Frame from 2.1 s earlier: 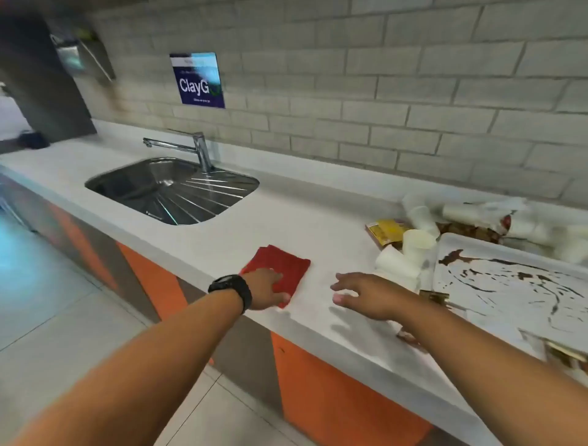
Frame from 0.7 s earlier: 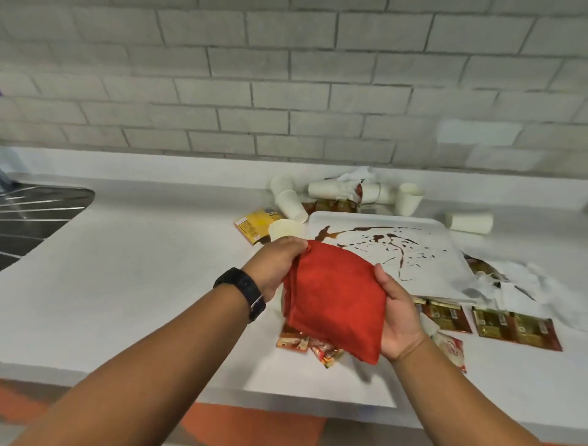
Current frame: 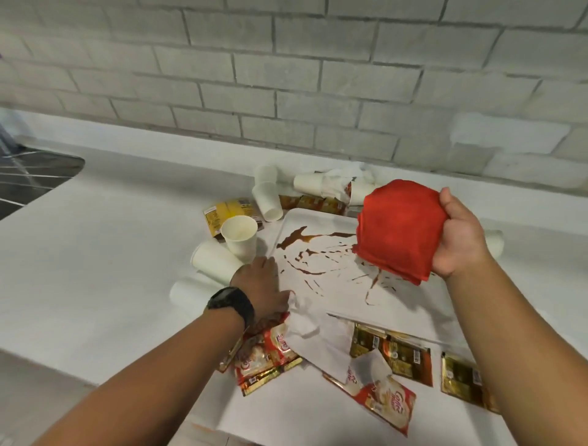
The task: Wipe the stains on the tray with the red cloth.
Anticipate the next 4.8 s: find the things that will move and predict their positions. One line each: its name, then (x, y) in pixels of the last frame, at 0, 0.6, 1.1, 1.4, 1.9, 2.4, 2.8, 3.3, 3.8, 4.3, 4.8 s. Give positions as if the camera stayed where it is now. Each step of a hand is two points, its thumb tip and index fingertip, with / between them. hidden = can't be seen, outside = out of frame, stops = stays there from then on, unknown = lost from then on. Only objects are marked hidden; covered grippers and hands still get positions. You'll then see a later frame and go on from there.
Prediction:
red cloth: (401, 230) (343, 264) (344, 251) (339, 264) (325, 248) (324, 241) (310, 251) (310, 259) (341, 247) (313, 261) (312, 260)
left hand: (295, 293)/(275, 272) (297, 294)/(271, 252) (291, 294)/(267, 251) stops
right hand: (439, 190)/(404, 195) (304, 273)/(316, 241) (313, 245)/(319, 227) (314, 269)/(309, 246) (297, 247)/(296, 229) (298, 238)/(298, 223) (285, 236)/(286, 225) (282, 261)/(276, 243) (317, 240)/(315, 226) (284, 274)/(268, 264) (278, 270)/(268, 257)

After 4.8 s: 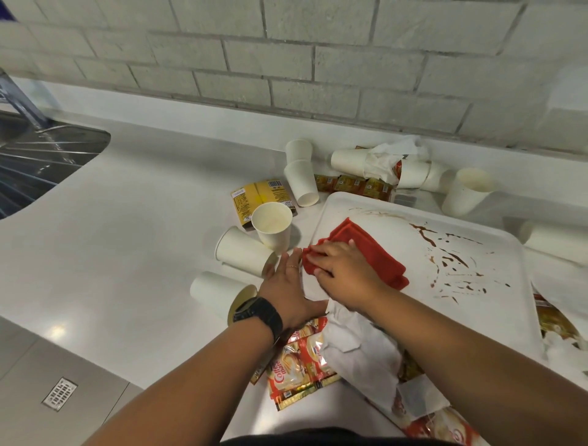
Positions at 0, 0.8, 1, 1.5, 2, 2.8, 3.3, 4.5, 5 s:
red cloth: (356, 257) (354, 260) (354, 260) (387, 260) (406, 271) (465, 279) (447, 291) (423, 276) (400, 251)
left hand: (329, 297)/(303, 242) (328, 298)/(300, 244) (328, 298)/(302, 244) (332, 296)/(300, 245) (330, 288)/(305, 242) (388, 309)/(358, 250) (366, 298)/(362, 249) (365, 309)/(363, 251) (376, 306)/(360, 247)
right hand: (315, 266)/(304, 251) (329, 282)/(302, 275) (333, 279)/(304, 275) (375, 273)/(354, 254) (397, 286)/(380, 265) (448, 278)/(449, 257) (442, 297)/(438, 267) (404, 279)/(398, 255) (382, 251)/(380, 230)

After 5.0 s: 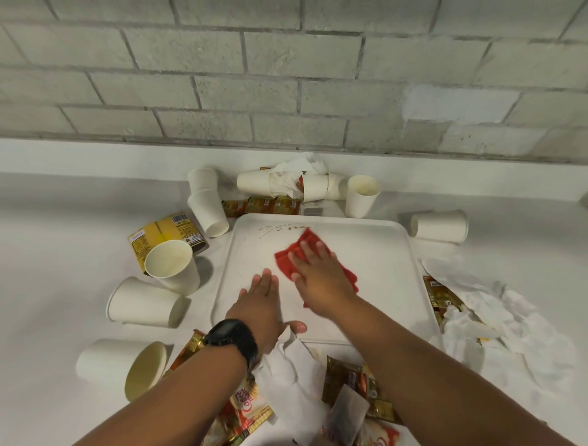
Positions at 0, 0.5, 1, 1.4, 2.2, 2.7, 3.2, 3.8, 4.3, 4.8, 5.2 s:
red cloth: (312, 264) (330, 244) (337, 258) (297, 255) (328, 239) (262, 240) (262, 278) (316, 245) (298, 300) (311, 263) (289, 301)
left hand: (296, 326)/(273, 270) (303, 321)/(273, 271) (295, 319)/(273, 269) (303, 322)/(274, 271) (271, 316)/(221, 265) (274, 321)/(223, 266) (273, 334)/(215, 261) (269, 333)/(217, 264) (269, 333)/(215, 261) (268, 332)/(221, 264) (269, 333)/(219, 264)
right hand: (295, 269)/(291, 247) (315, 241)/(309, 225) (335, 258)/(327, 242) (289, 260)/(278, 244) (314, 228)/(320, 223) (242, 233)/(241, 227) (242, 287)/(229, 277) (294, 236)/(290, 227) (290, 322)/(271, 319) (292, 260)/(280, 248) (274, 322)/(258, 319)

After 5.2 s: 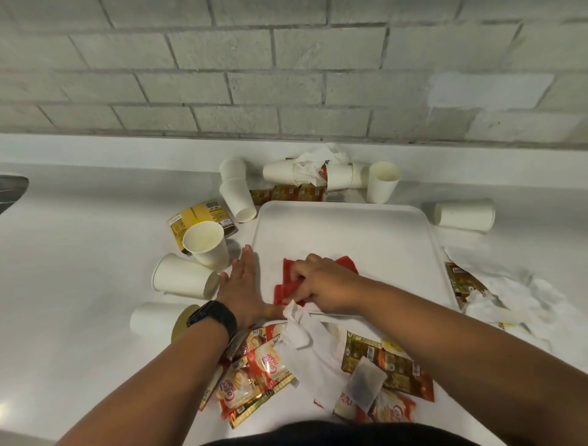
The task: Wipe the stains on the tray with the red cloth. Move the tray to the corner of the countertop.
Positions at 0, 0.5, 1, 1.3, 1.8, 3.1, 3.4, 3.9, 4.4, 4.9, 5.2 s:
red cloth: (312, 280) (400, 284) (419, 241) (360, 249) (395, 238) (424, 246) (366, 260) (263, 288) (104, 320) (129, 324) (105, 330)
left hand: (293, 309)/(248, 245) (293, 309)/(253, 248) (292, 308)/(254, 248) (292, 307)/(253, 246) (293, 308)/(252, 248) (290, 292)/(250, 235) (336, 288)/(314, 253) (218, 320)/(204, 289) outside (40, 369)/(46, 331) (66, 328)/(69, 293)
right hand: (298, 299)/(283, 296) (406, 303)/(389, 305) (415, 241)/(416, 226) (359, 252)/(351, 234) (390, 244)/(387, 213) (431, 243)/(423, 215) (409, 240)/(369, 236) (224, 281)/(209, 275) (72, 325)/(62, 307) (63, 389)/(82, 356) (57, 359)/(73, 332)

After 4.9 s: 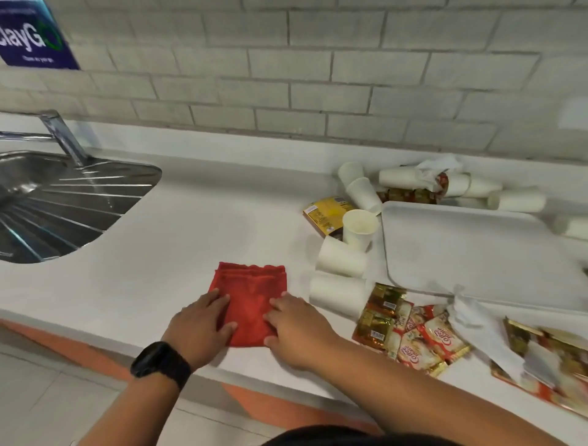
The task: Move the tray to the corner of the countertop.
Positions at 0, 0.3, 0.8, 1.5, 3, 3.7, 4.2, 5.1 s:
red cloth: (248, 302) (242, 301) (227, 299) (227, 299) hidden hidden hidden hidden
white plastic tray: (478, 253) (478, 253) (478, 253) (476, 253) outside outside outside outside
left hand: (237, 318)/(229, 289) (286, 280)/(279, 253) (430, 262)/(417, 238) (417, 256)/(383, 248) outside outside outside outside
right hand: (263, 336)/(264, 313) (296, 301)/(291, 284) (501, 262)/(491, 257) outside outside outside outside outside

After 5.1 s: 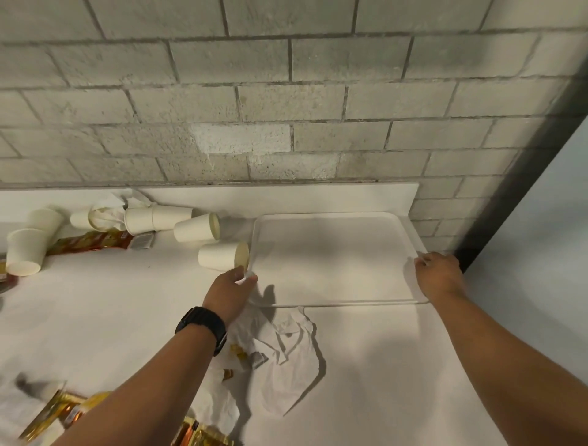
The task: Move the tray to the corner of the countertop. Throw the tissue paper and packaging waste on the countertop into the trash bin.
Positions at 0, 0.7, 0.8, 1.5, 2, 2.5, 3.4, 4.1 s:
crumpled white tissue: (288, 359) (288, 359) (288, 359) (285, 367) (292, 420) outside outside outside
small crumpled white tissue: (246, 331) (246, 331) (246, 331) (231, 329) (244, 398) outside outside hidden
left hand: (253, 273)/(242, 265) (210, 323)/(209, 310) (220, 328)/(215, 310) (202, 327)/(214, 321) (210, 371)/(238, 360) outside outside outside
right hand: (419, 257)/(426, 259) (330, 313)/(329, 304) (312, 325)/(313, 316) (290, 358)/(287, 348) (297, 415)/(298, 402) outside outside outside

